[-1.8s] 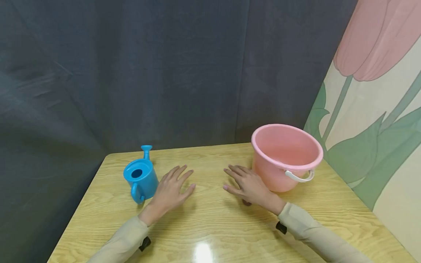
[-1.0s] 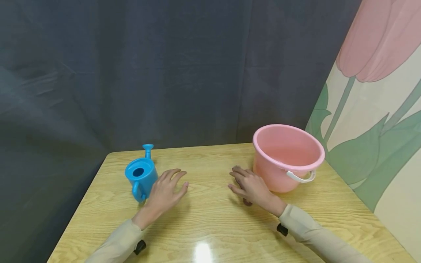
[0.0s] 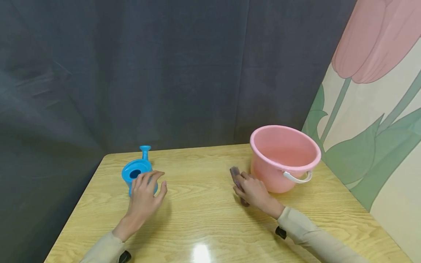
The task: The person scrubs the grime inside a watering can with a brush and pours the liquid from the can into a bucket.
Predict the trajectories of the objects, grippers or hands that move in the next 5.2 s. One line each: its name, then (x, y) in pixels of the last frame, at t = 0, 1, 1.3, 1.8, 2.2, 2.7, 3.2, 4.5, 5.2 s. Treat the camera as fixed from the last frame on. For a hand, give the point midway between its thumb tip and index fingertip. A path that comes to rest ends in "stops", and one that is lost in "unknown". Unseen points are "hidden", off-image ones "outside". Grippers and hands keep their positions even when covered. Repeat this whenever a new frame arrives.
left hand: (169, 178) (140, 183) (136, 186) (136, 188) (138, 189) (138, 188) (140, 188) (138, 187) (135, 184)
right hand: (241, 185) (246, 190) (246, 191) (248, 193) (251, 193) (252, 196) (251, 198) (248, 185) (245, 183)

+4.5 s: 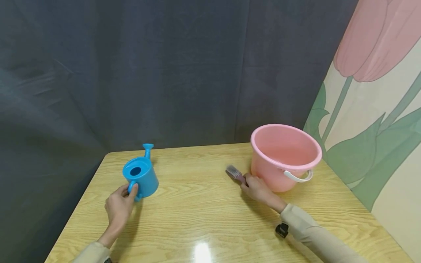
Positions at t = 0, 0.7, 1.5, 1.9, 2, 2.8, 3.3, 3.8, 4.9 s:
blue watering can: (141, 177) (142, 175) (155, 173) (165, 173) (167, 172) (185, 171) (190, 172) (193, 173) (196, 173)
purple scrubbing brush: (241, 180) (240, 179) (240, 178) (241, 179) (241, 179) (238, 176) (235, 168) (226, 167) (217, 168)
left hand: (138, 185) (136, 182) (146, 175) (156, 174) (159, 173) (179, 171) (184, 170) (188, 171) (191, 174)
right hand: (248, 184) (246, 182) (247, 181) (247, 181) (247, 181) (246, 178) (242, 172) (234, 171) (226, 171)

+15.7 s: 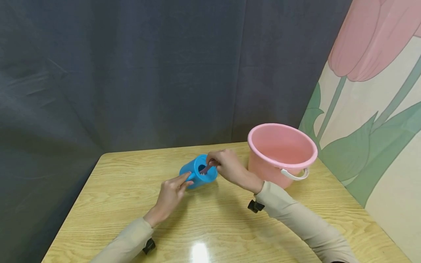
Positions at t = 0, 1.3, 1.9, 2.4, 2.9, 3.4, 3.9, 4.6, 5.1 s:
right hand: (215, 163) (212, 169) (217, 164) (212, 171) (216, 168) (215, 170) (217, 169) (217, 172) (214, 177)

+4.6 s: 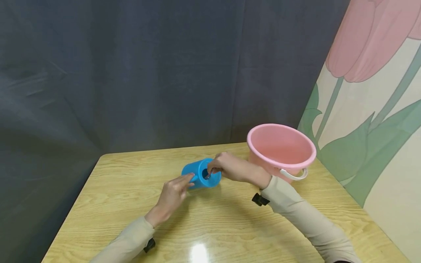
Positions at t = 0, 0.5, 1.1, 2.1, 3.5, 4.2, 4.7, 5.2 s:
right hand: (216, 173) (214, 178) (214, 177) (212, 173) (214, 161) (217, 165) (220, 164) (217, 166)

